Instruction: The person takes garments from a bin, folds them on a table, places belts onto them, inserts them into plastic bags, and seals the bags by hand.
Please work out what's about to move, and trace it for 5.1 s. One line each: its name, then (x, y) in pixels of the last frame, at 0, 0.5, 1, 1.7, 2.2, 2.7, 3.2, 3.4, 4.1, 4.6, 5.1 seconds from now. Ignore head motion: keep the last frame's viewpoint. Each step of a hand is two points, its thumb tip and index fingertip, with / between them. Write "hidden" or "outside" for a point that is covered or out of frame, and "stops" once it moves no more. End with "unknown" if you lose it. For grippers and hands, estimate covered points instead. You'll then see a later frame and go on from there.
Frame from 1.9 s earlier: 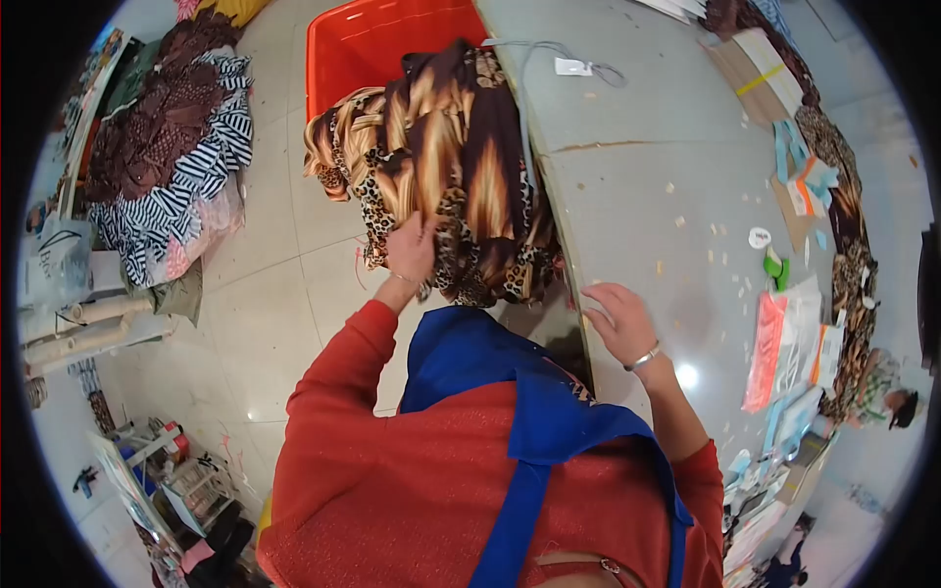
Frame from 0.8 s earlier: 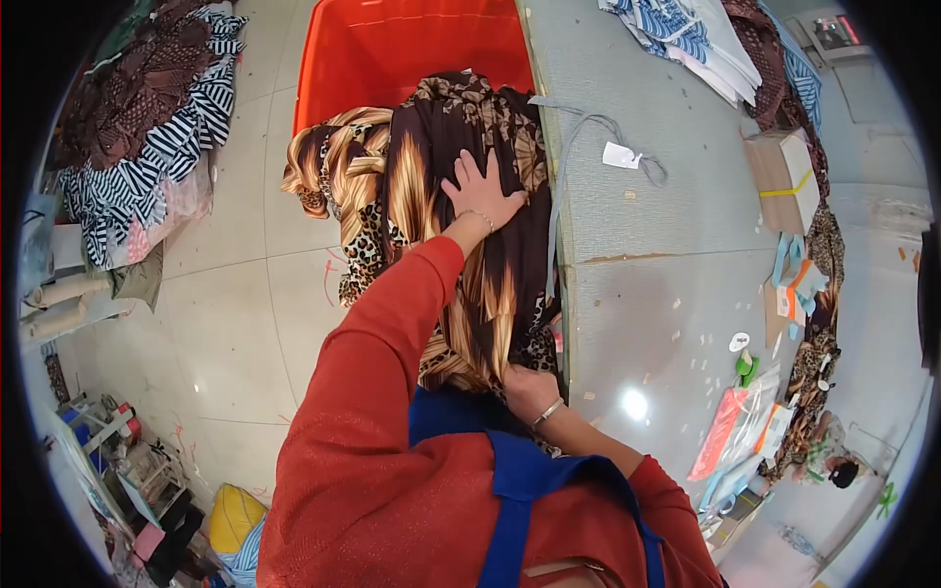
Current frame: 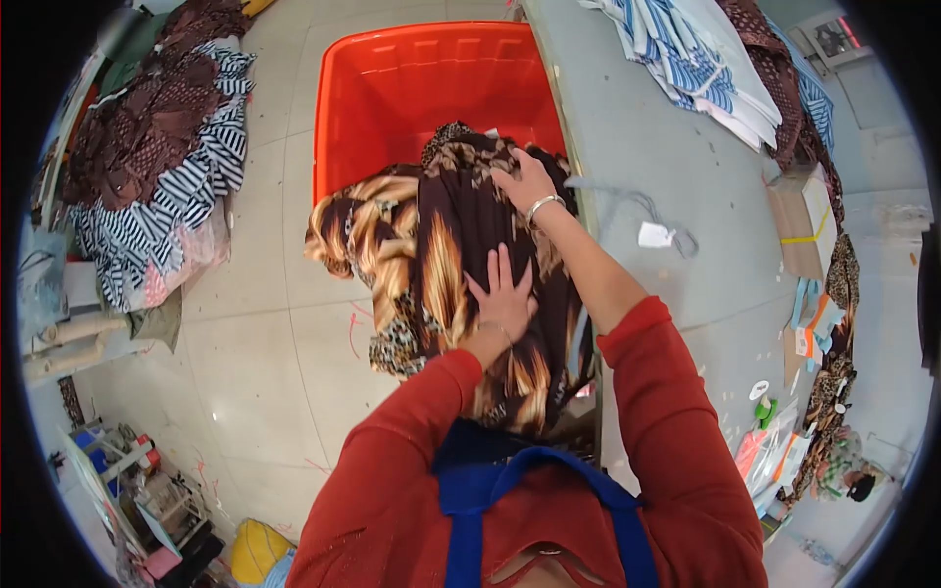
brown leopard-print dress: (493, 279) (493, 279) (492, 267) (481, 258) (472, 237) (472, 237) (492, 276) (502, 307) (581, 418) (741, 499) outside
olive cloth tie strip: hidden (486, 153) (479, 155) (484, 147) (491, 86) (385, 134) hidden hidden hidden hidden hidden
left hand: (530, 300)/(526, 262) (483, 251)/(488, 238) (480, 173)/(474, 157) (477, 176)/(481, 179) (477, 178)/(488, 163) (403, 148)/(408, 151) (446, 272)/(437, 230) (464, 334)/(473, 292) (610, 397)/(623, 386) (732, 587)/(760, 573) unknown
right hand: (493, 175)/(516, 148) (482, 183)/(478, 175) (469, 240)/(456, 231) (496, 129)/(497, 139) (514, 26)/(515, 29) (495, 285)/(511, 251) (502, 419)/(525, 416) (518, 423)/(520, 426) (573, 485)/(595, 445) (537, 551)/(573, 476) outside

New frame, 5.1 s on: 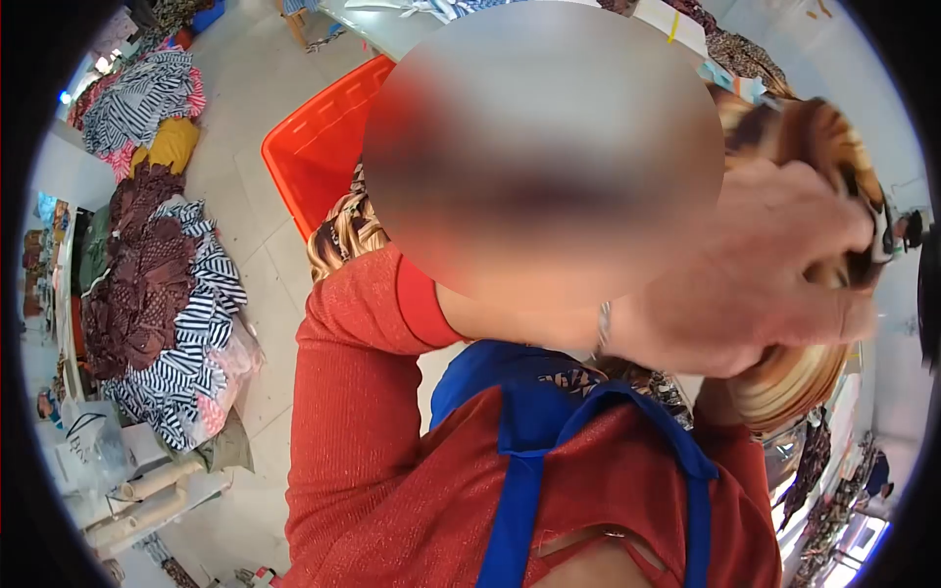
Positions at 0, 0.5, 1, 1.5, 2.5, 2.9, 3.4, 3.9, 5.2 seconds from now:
brown leopard-print dress: (809, 235) (823, 354) (763, 332) (737, 352) (713, 343) (725, 347) (671, 397) (647, 418) (786, 397)
left hand: (763, 334)/(828, 294) (606, 318)/(609, 296) (693, 422)/(685, 406) (766, 340)/(773, 309) (693, 284)/(697, 270) (708, 295)/(722, 281) (625, 371)/(626, 365) (636, 354)/(632, 350) unknown
right hand: (750, 258)/(737, 226) (883, 335)/(884, 325) (745, 332)/(748, 329) (724, 393)/(720, 380) (751, 304)/(765, 288) (745, 331)/(742, 316) (701, 445)/(692, 442) (683, 465)/(678, 471) unknown

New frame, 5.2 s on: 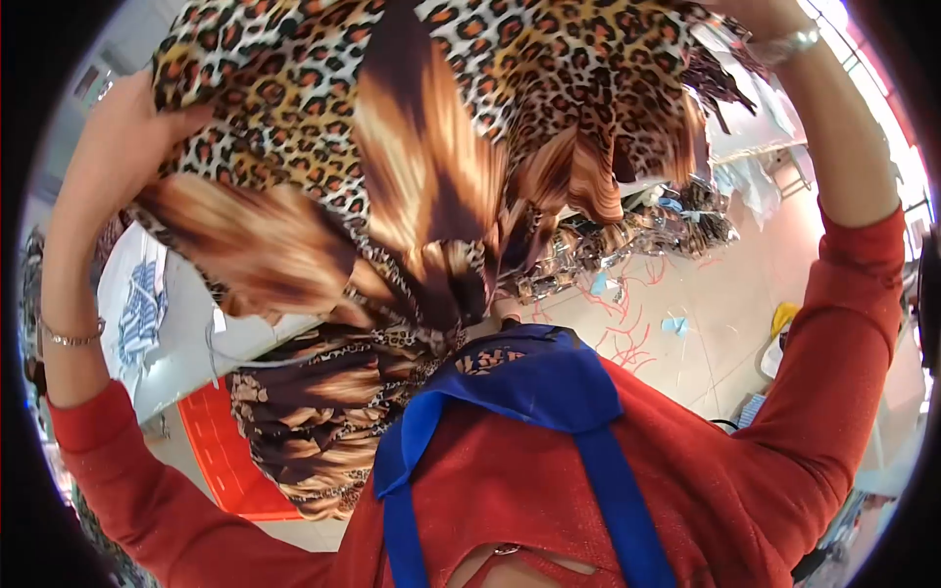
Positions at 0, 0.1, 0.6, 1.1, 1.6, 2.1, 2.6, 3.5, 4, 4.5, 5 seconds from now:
brown leopard-print dress: (424, 187) (415, 168) (433, 136) (441, 123) (445, 116) (450, 111) (448, 125) (447, 147) (451, 154) (468, 137) (447, 107)

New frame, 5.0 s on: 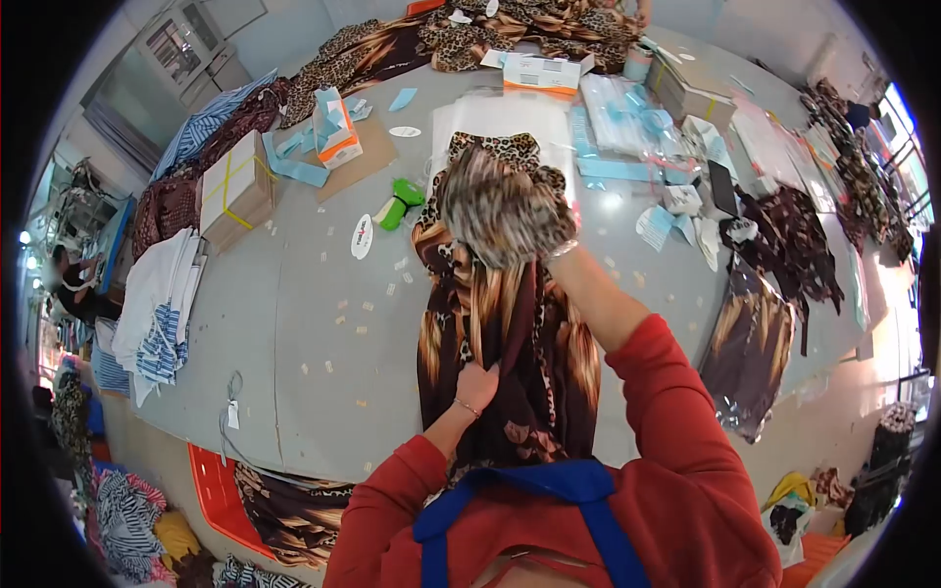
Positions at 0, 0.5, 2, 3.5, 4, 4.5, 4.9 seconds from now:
brown leopard-print dress: (507, 301) (500, 297) (494, 368) (492, 351) stops
left hand: (500, 361)/(486, 369) (413, 228)/(410, 218) (467, 427)/(469, 422) (541, 343)/(533, 308) stops
right hand: (549, 195)/(527, 185) (513, 160)/(534, 170) (528, 427)/(503, 428) (526, 351)/(519, 352) (718, 237)/(720, 237) (756, 257)/(756, 254) (794, 237)/(796, 233)

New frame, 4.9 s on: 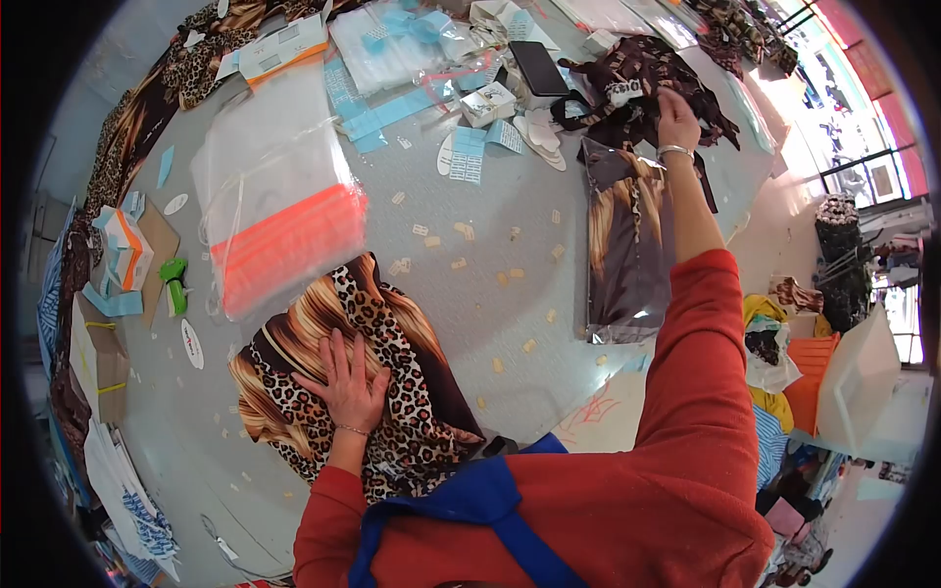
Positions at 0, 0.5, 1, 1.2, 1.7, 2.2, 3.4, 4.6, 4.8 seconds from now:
dark brown fabric belt: (665, 100) (556, 312) (434, 405) (510, 365) (282, 495) (234, 568) (257, 547) (341, 394) (355, 397)
left hand: (384, 370)/(356, 336) (381, 375)/(346, 339) (415, 348)/(422, 340) (271, 379)/(280, 371) unknown
right hand: (658, 96)/(659, 91) (463, 513)/(424, 532) outside (787, 521)/(798, 483) (448, 370)/(431, 322) (370, 486)/(297, 448) unknown

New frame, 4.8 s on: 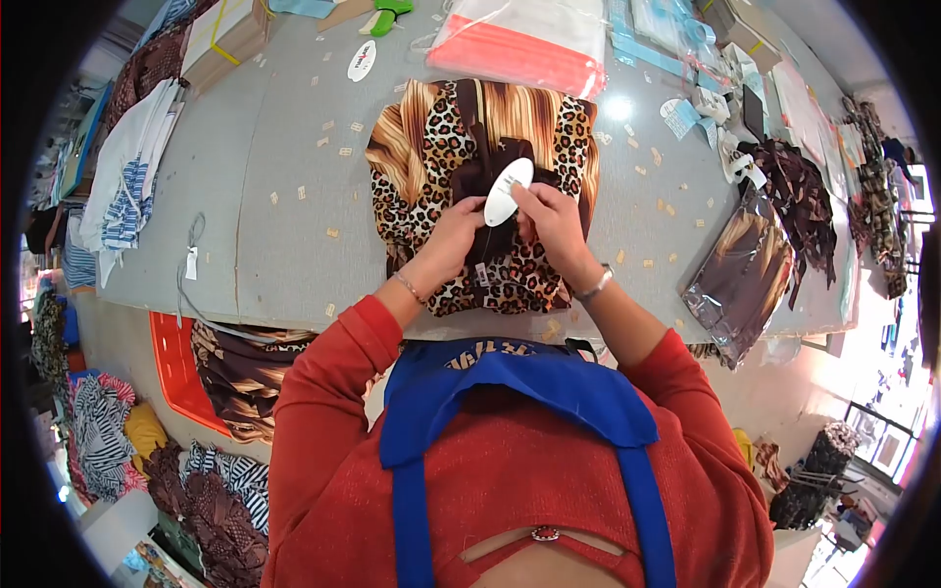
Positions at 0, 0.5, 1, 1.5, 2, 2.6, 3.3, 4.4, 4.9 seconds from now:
dark brown fabric belt: (497, 191) (531, 234) stops
clear plastic bag with red strip: hidden hidden (526, 15) (528, 12) (540, 77) (515, 139) outside (440, 69) (462, 67)
left hand: (488, 209)/(498, 198) (519, 164)/(507, 117) (548, 210)/(540, 166) (546, 205)/(540, 161) (545, 176)/(520, 147) (452, 152)/(438, 132) (419, 38)/(423, 32) (409, 145)/(401, 120) (463, 145)/(464, 122)
right hand: (516, 190)/(519, 211) (503, 187)/(519, 203) (544, 65)/(563, 48) (569, 69)/(563, 61) (553, 169)/(550, 161) (532, 199)/(533, 196) (581, 52)/(579, 37) (593, 117)/(590, 115) (529, 138)/(521, 123)

